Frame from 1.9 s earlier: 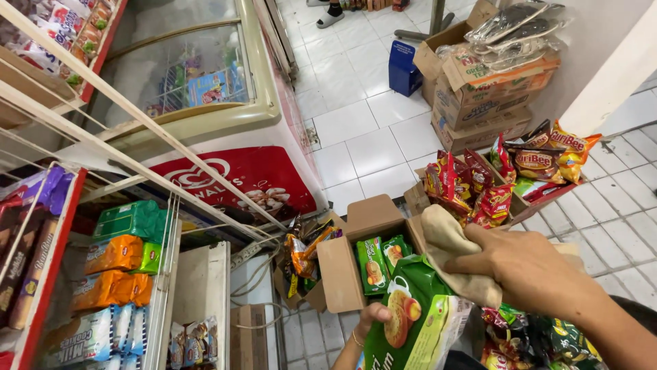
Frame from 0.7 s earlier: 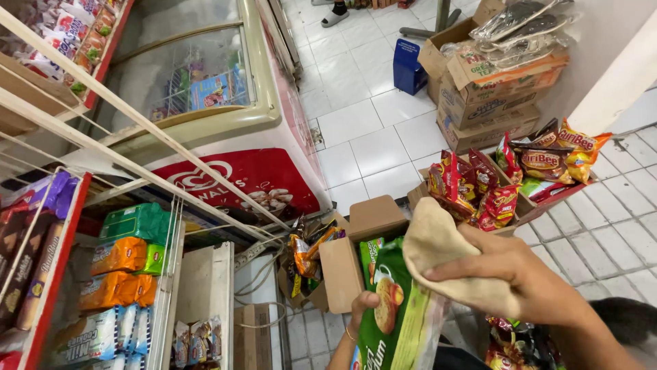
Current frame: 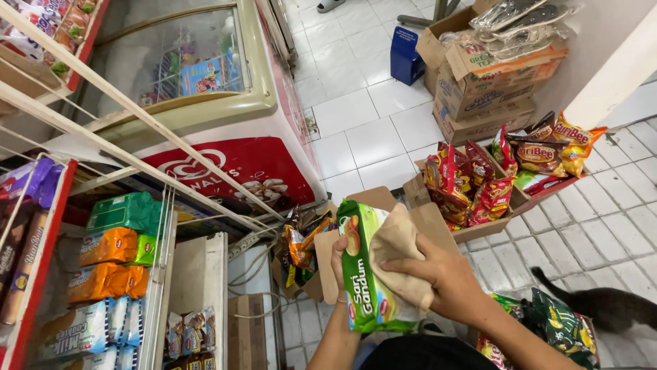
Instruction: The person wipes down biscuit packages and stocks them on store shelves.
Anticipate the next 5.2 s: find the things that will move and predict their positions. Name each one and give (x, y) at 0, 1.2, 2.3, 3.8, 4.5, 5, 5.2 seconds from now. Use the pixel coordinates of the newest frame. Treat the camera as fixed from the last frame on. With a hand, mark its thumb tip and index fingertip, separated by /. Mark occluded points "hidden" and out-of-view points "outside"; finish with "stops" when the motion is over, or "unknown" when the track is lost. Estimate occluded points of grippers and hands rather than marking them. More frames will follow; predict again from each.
beige cleaning cloth: (400, 257) (411, 278) (422, 257) (398, 278) (414, 275) (479, 236) (449, 256)
green Sari Gandum biscuit pack: (370, 267) (340, 244) (345, 231) (331, 223) (364, 228) stops
left hand: (348, 236)/(374, 221) (297, 226)/(315, 207) (342, 260)/(327, 221) (309, 226)/(309, 215) (342, 218)/(355, 209) (346, 218)/(361, 209) (348, 220)/(363, 210)
right hand: (403, 289)/(385, 265) (416, 290)/(392, 270) (433, 260)/(415, 221) (385, 307)/(380, 273) (410, 296)/(398, 278) (457, 250)/(464, 230) (427, 264)/(435, 245)

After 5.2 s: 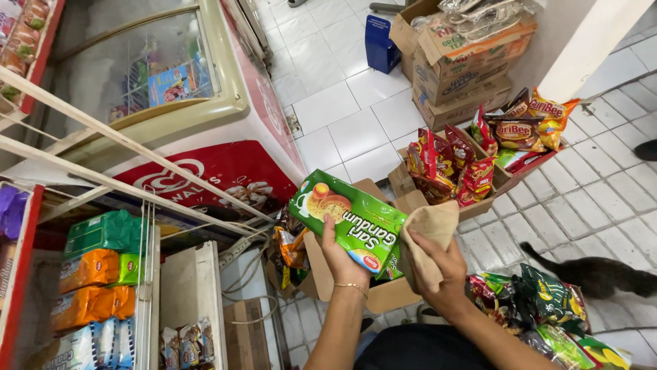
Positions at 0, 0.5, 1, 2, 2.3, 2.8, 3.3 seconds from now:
beige cleaning cloth: (428, 242) (413, 292) (403, 261) (440, 193) (431, 158) (365, 228) (283, 227)
green Sari Gandum biscuit pack: (348, 223) (345, 221) (352, 204) (420, 240) (410, 250) (385, 291) (307, 340)
left hand: (328, 216)/(343, 205) (325, 221)/(309, 211) (338, 213)/(312, 200) (396, 217)/(389, 196) (393, 236)/(381, 214) (378, 279)/(364, 246) (293, 346)/(278, 307)
right hand: (408, 252)/(413, 232) (404, 314)/(394, 298) (398, 293)/(389, 266) (441, 217)/(433, 200) (427, 183)/(424, 166) (380, 247)/(365, 237) (286, 251)/(286, 234)

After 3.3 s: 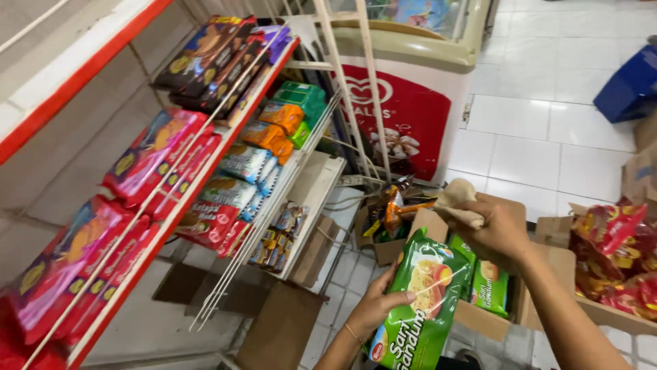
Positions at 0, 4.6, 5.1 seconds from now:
green Sari Gandum biscuit pack: (421, 301) (34, 50) (30, 51)
left hand: (412, 296)/(408, 258) outside outside

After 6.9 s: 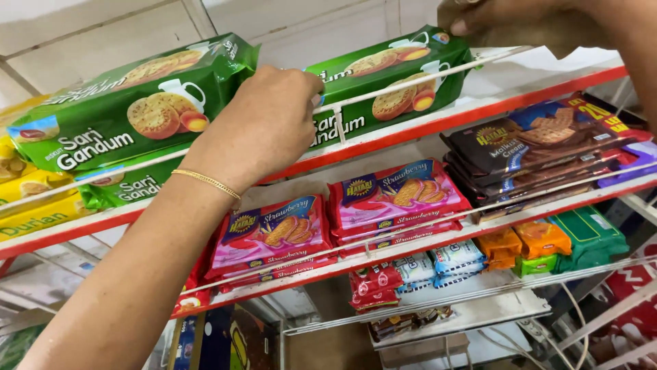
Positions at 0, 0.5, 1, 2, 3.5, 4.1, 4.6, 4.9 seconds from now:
left hand: (303, 111)/(312, 106) (322, 107)/(331, 67) (629, 347)/outside outside outside outside outside outside

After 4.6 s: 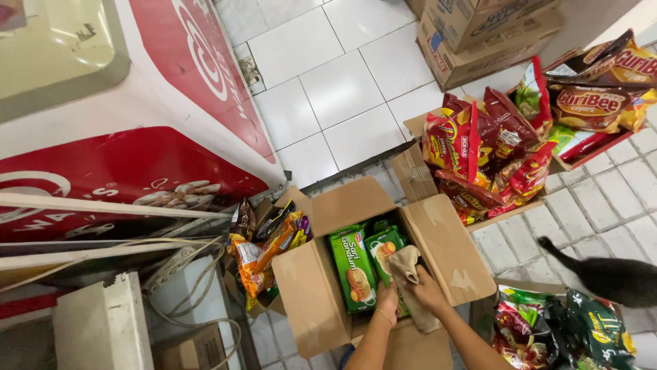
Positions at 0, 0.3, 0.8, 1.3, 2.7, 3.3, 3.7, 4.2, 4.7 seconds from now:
beige cleaning cloth: (411, 280) (416, 295) (445, 361) outside hidden hidden hidden hidden hidden
green Sari Gandum biscuit pack: (390, 259) (395, 274) (408, 360) outside hidden hidden hidden hidden hidden
left hand: (390, 277)/(394, 278) (389, 290)/(388, 288) (403, 365)/(379, 331) outside unknown
right hand: (405, 283)/(408, 271) (411, 294)/(413, 275) (441, 360)/(438, 318) outside unknown

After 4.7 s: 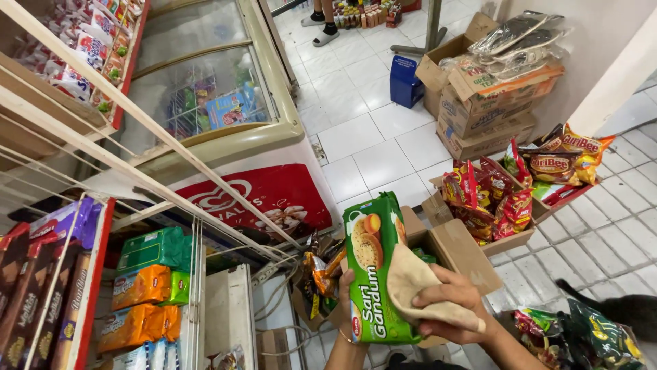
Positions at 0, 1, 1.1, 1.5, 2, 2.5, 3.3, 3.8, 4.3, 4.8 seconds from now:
beige cleaning cloth: (423, 290) (416, 223) (413, 234) (419, 284) (451, 268) (442, 255) (422, 237) (463, 249) (393, 317) (381, 196)
green Sari Gandum biscuit pack: (380, 270) (365, 298) (366, 292) (364, 264) (375, 259) (385, 259) (377, 272) (371, 275) (390, 256) (386, 272)
left hand: (350, 267)/(376, 241) (335, 284)/(365, 254) (336, 279)/(366, 254) (335, 258)/(362, 246) (348, 259)/(355, 227) (337, 257)/(338, 218) (340, 251)/(379, 231) (341, 256)/(394, 246) (350, 254)/(396, 254) (349, 247)/(400, 245)
right hand: (420, 331)/(418, 303) (403, 239)/(409, 224) (402, 245)/(406, 229) (405, 289)/(403, 269) (451, 274)/(458, 242) (425, 266)/(430, 230) (410, 265)/(412, 243) (447, 277)/(448, 260) (422, 343)/(393, 322) (394, 221)/(379, 199)

